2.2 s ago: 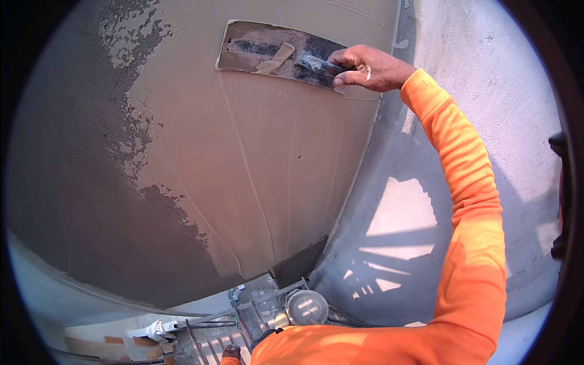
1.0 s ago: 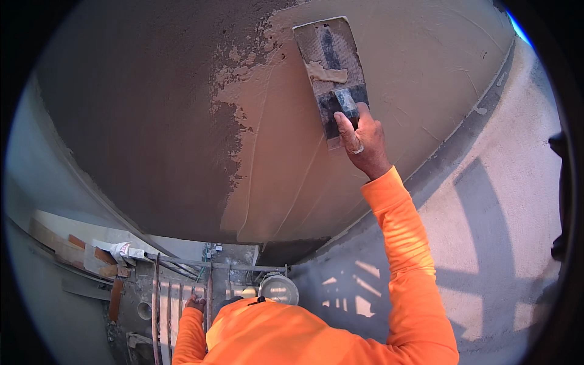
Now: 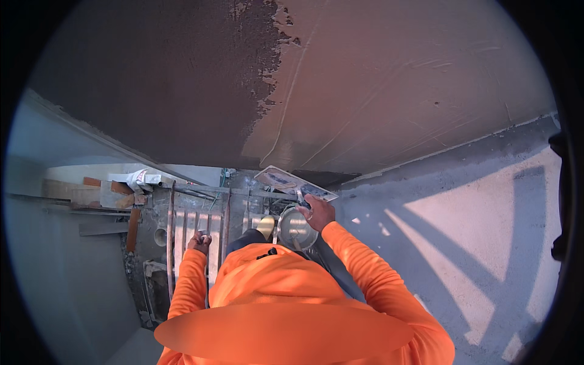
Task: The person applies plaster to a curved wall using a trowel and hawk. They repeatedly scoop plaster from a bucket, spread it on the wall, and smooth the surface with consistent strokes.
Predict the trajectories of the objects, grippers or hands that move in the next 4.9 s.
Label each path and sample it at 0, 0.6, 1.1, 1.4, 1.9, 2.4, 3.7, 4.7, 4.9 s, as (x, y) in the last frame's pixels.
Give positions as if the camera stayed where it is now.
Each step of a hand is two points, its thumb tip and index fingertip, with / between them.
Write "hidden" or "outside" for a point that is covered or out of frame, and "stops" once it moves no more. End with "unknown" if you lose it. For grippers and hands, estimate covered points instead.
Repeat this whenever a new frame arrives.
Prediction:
large rectangular finishing trowel: (295, 184) (285, 188) (287, 164) (299, 147) (334, 69) hidden (285, 236) (262, 244) (266, 243)
left hand: (205, 240)/(205, 236) (229, 315)/(227, 313) (225, 304)/(223, 303) (223, 286)/(222, 286) (217, 250)/(216, 248) (218, 231)/(214, 228) (280, 236)/(284, 242) (264, 252)/(264, 247) (265, 250)/(266, 248)
right hand: (298, 206)/(308, 199) (285, 200)/(288, 195) (287, 175)/(291, 171) (299, 164)/(304, 157) (341, 107)/(352, 93) unknown

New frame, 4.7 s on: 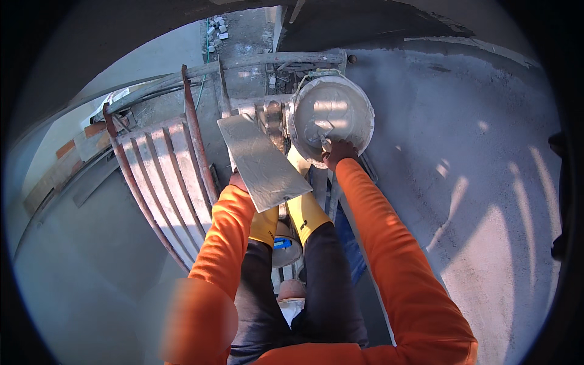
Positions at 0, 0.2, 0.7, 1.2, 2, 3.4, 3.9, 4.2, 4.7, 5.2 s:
large rectangular finishing trowel: (263, 162) (270, 157) (238, 167) (237, 161) (251, 125) (225, 217) (207, 218) (203, 220) (206, 228) (196, 223)
bucket of plaster: (331, 119) (331, 119) (331, 119) (331, 119) (306, 120) (154, 164) stops
small wooden-handled scooping trowel: (325, 143) (350, 150) (350, 150) (350, 150) (334, 123) (134, 165) (140, 159) (145, 169) (154, 186) (165, 162)
left hand: (268, 177)/(267, 165) (271, 174)/(271, 166) (236, 169)/(233, 163) (224, 157)/(229, 157) (235, 120)/(244, 116) (226, 213)/(222, 210) (207, 219)/(207, 213) (205, 222)/(203, 217) (203, 232)/(204, 224) (200, 226)/(198, 218)
right hand: (325, 154)/(334, 145) (343, 172)/(349, 158) (349, 187)/(356, 178) (350, 174)/(358, 166) (339, 152)/(344, 141) (146, 147)/(142, 142) (148, 144)/(150, 136) (126, 164)/(126, 156) (168, 168)/(161, 161) (172, 154)/(171, 143)

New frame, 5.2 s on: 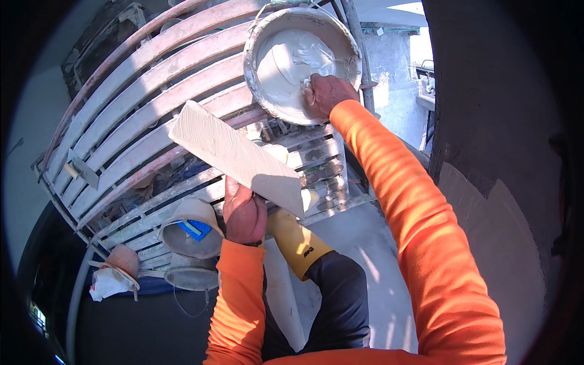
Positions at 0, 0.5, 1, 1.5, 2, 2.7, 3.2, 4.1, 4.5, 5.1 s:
large rectangular finishing trowel: (237, 158) (227, 159) (280, 121) (288, 114) (280, 144) (493, 235) (520, 236) hidden (508, 280) (514, 250)
small wooden-handled scooping trowel: (308, 82) (298, 80) (343, 112) (363, 131) (316, 97) stops
left hand: (248, 174)/(242, 156) (255, 185)/(251, 166) (283, 121)/(291, 111) (276, 110)/(294, 99) (269, 136)/(291, 126) (493, 243)/(490, 233) (517, 246)/(520, 230) unknown
right hand: (311, 89)/(320, 84) (319, 96)/(332, 91) (360, 169)/(368, 150) (368, 186)/(382, 167) (351, 169)/(357, 154) (393, 318)/(397, 307) (438, 332)/(450, 319) unknown

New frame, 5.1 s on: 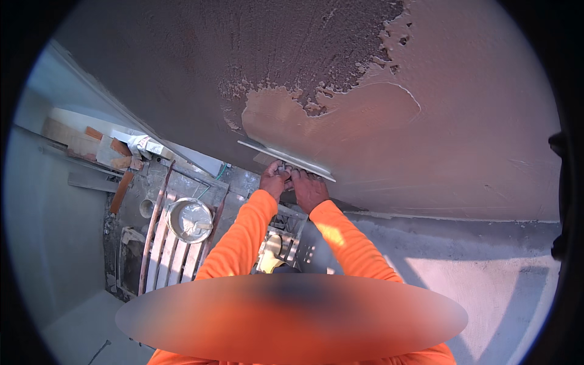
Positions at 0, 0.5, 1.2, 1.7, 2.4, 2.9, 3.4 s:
large rectangular finishing trowel: (287, 162) (310, 117) hidden hidden (314, 183) (355, 169) (465, 133)
left hand: (289, 169)/(288, 161) (313, 136)/(310, 122) (210, 229)/(203, 221) (197, 256)/(193, 249) (182, 285)/(176, 278) (194, 273)/(190, 267) (201, 245)/(197, 238)
right hand: (298, 185)/(296, 177) (330, 165)/(326, 147) unknown

